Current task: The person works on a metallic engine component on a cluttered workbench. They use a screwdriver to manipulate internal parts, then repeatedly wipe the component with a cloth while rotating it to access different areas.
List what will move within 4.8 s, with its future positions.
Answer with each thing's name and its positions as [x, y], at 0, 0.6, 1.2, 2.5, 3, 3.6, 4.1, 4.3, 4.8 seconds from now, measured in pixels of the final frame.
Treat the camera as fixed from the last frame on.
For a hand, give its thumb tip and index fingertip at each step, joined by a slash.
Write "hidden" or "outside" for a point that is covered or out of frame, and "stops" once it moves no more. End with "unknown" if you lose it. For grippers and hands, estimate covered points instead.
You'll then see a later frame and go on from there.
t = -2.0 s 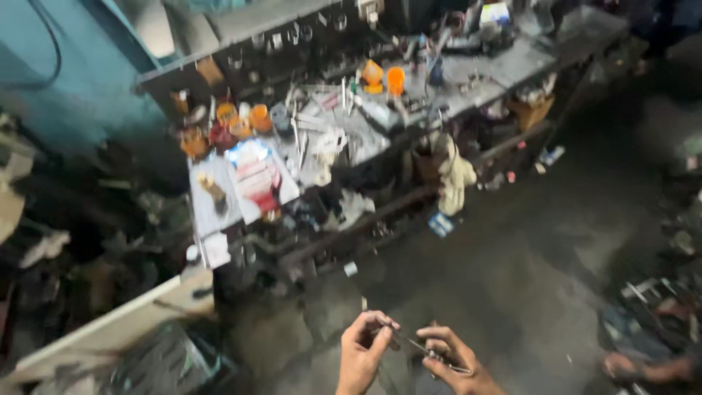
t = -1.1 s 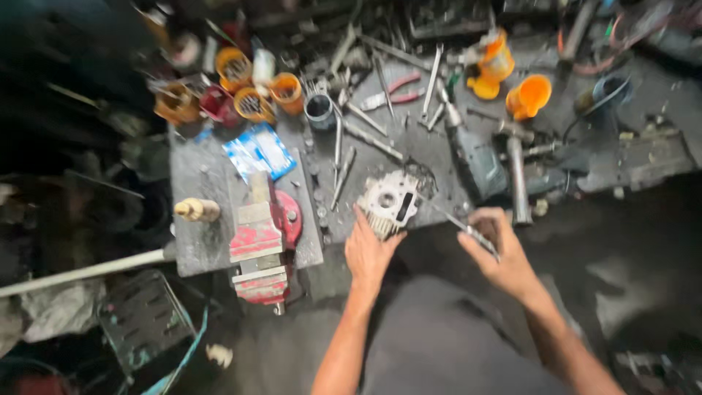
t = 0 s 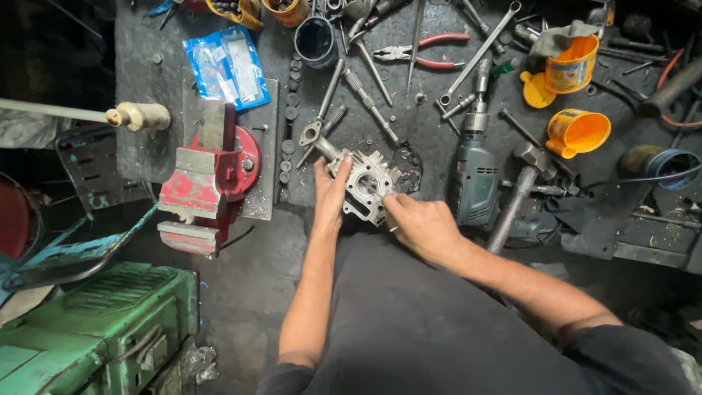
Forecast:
silver engine cylinder head with intake pipe: [365, 184] [374, 185] [386, 181] [399, 181] [401, 182] stops
thin steel T-handle driver tool: [384, 203] [379, 191] [388, 193] [386, 190] [406, 193] [409, 194] [398, 191] [395, 189] [401, 191]
left hand: [347, 159]/[328, 152] [356, 159]/[339, 151] [366, 157]/[346, 151] [378, 158]/[356, 152] [380, 162]/[358, 155] stops
right hand: [393, 222]/[390, 206] [390, 211]/[388, 194] [407, 236]/[380, 207] [402, 196]/[400, 170] [415, 192]/[419, 181] [416, 198]/[422, 183] [406, 230]/[396, 201] [397, 204]/[404, 181] [406, 231]/[396, 199]

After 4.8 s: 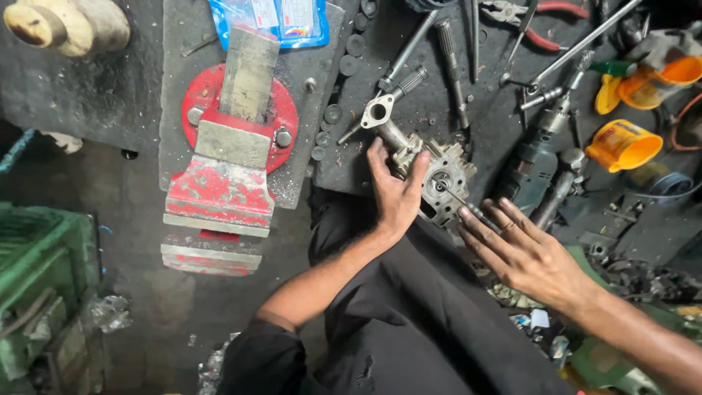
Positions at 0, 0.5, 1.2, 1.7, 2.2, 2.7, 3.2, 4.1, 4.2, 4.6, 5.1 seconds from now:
silver engine cylinder head with intake pipe: [437, 179] [438, 180] [441, 182] [437, 180] [441, 180] [439, 181] [438, 184] [438, 184] [438, 184] [432, 180] [414, 164]
thin steel T-handle driver tool: [473, 210] [472, 209] [473, 210] [475, 210] [474, 207] [476, 212] [470, 213] [470, 213] [475, 215] [586, 183] [524, 144]
left hand: [427, 159]/[388, 136] [426, 158]/[388, 135] [430, 158]/[391, 135] [428, 158]/[393, 133] [429, 155]/[393, 132] [428, 157]/[392, 133] [426, 162]/[385, 139] [424, 159]/[387, 137] [423, 159]/[385, 137] [416, 155]/[378, 132] [397, 133]/[361, 98]
right hand: [474, 256]/[468, 220] [485, 240]/[495, 195] [484, 249]/[494, 203] [495, 204]/[485, 193] [500, 255]/[469, 228] [501, 208]/[485, 195] [489, 226]/[492, 188] [481, 242]/[475, 232] [504, 222]/[489, 234] [567, 219]/[564, 222] [494, 181]/[501, 174]

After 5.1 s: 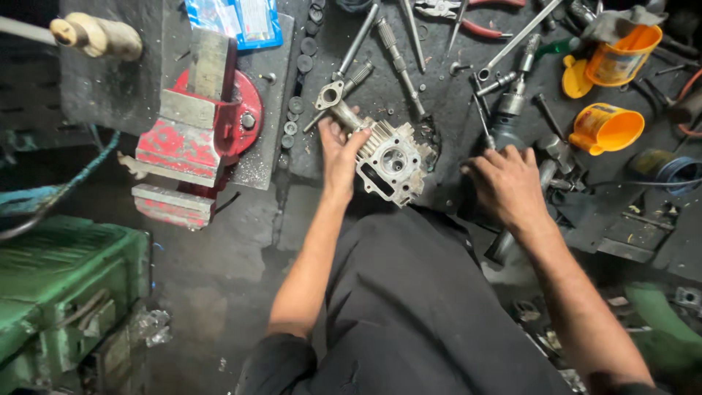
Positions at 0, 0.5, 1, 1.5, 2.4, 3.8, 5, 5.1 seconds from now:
silver engine cylinder head with intake pipe: [389, 161] [358, 143] [356, 143] [360, 143] [365, 154] [365, 147] stops
thin steel T-handle driver tool: [487, 134] [525, 64] [538, 26] [528, 57] [518, 47] stops
left hand: [366, 131]/[339, 106] [270, 154]/[280, 148] [334, 181]/[336, 177] [338, 172]/[339, 171] [346, 175]/[354, 165] [348, 168]/[350, 167] [355, 176]/[356, 168] [355, 176]/[358, 167]
right hand: [467, 174]/[474, 167] [507, 84]/[514, 80] [518, 63]/[508, 45] [456, 62]/[483, 26] [367, 152]/[379, 136] [372, 174]/[363, 154] [373, 177]/[367, 156] [371, 183]/[363, 159]

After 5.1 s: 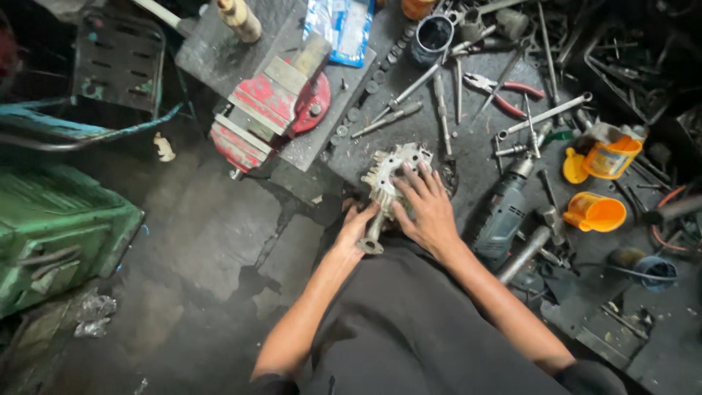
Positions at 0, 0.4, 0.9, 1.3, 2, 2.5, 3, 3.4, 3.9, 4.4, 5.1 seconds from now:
right hand: [394, 201]/[394, 179] [399, 200]/[399, 179] [396, 194]/[399, 175] [397, 200]/[398, 180] [395, 204]/[398, 182] [403, 195]/[404, 176] [397, 201]/[398, 181] [400, 194]/[402, 179] [392, 178]/[400, 162] [535, 106]/[550, 86] [402, 176]/[409, 170]

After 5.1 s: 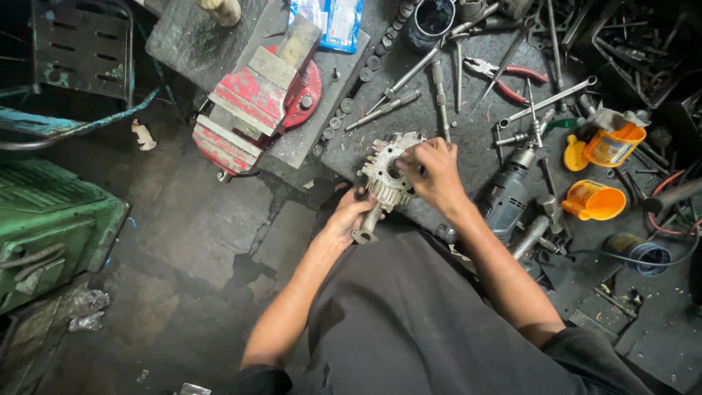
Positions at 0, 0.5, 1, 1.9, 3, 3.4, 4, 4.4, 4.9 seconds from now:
silver engine cylinder head with intake pipe: [394, 170] [392, 168] [385, 164] [388, 155] [389, 169] [392, 169] stops
left hand: [375, 196]/[378, 186] [372, 198]/[377, 185] [368, 187]/[372, 182] [366, 183]/[368, 178] [372, 197]/[376, 183] [372, 197]/[359, 195] stops
right hand: [399, 168]/[407, 161] [399, 191]/[396, 177] [390, 178]/[392, 166] outside [401, 188]/[400, 173] [407, 186]/[400, 168] [387, 190]/[395, 172] [387, 189]/[400, 167] [387, 190]/[400, 166]

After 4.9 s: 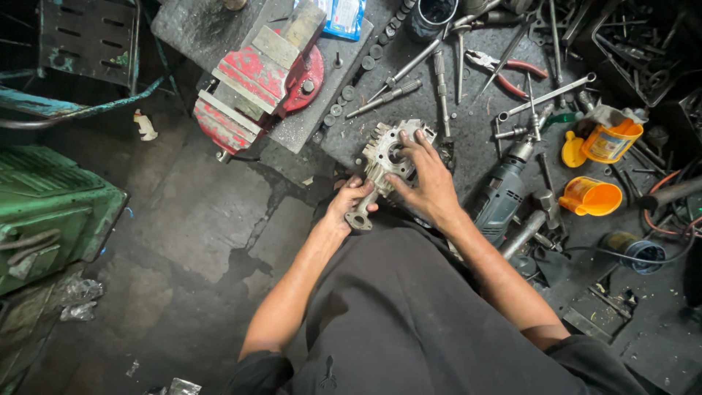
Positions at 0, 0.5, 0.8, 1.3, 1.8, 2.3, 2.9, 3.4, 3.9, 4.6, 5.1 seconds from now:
right hand: [388, 178]/[401, 155] [396, 173]/[402, 156] [387, 180]/[391, 162] [392, 180]/[399, 155] [382, 184]/[389, 161] [388, 181]/[396, 159] [386, 182]/[390, 165] [393, 181]/[398, 156] [387, 182]/[391, 163] [405, 171]/[398, 147] [453, 152]/[484, 123]

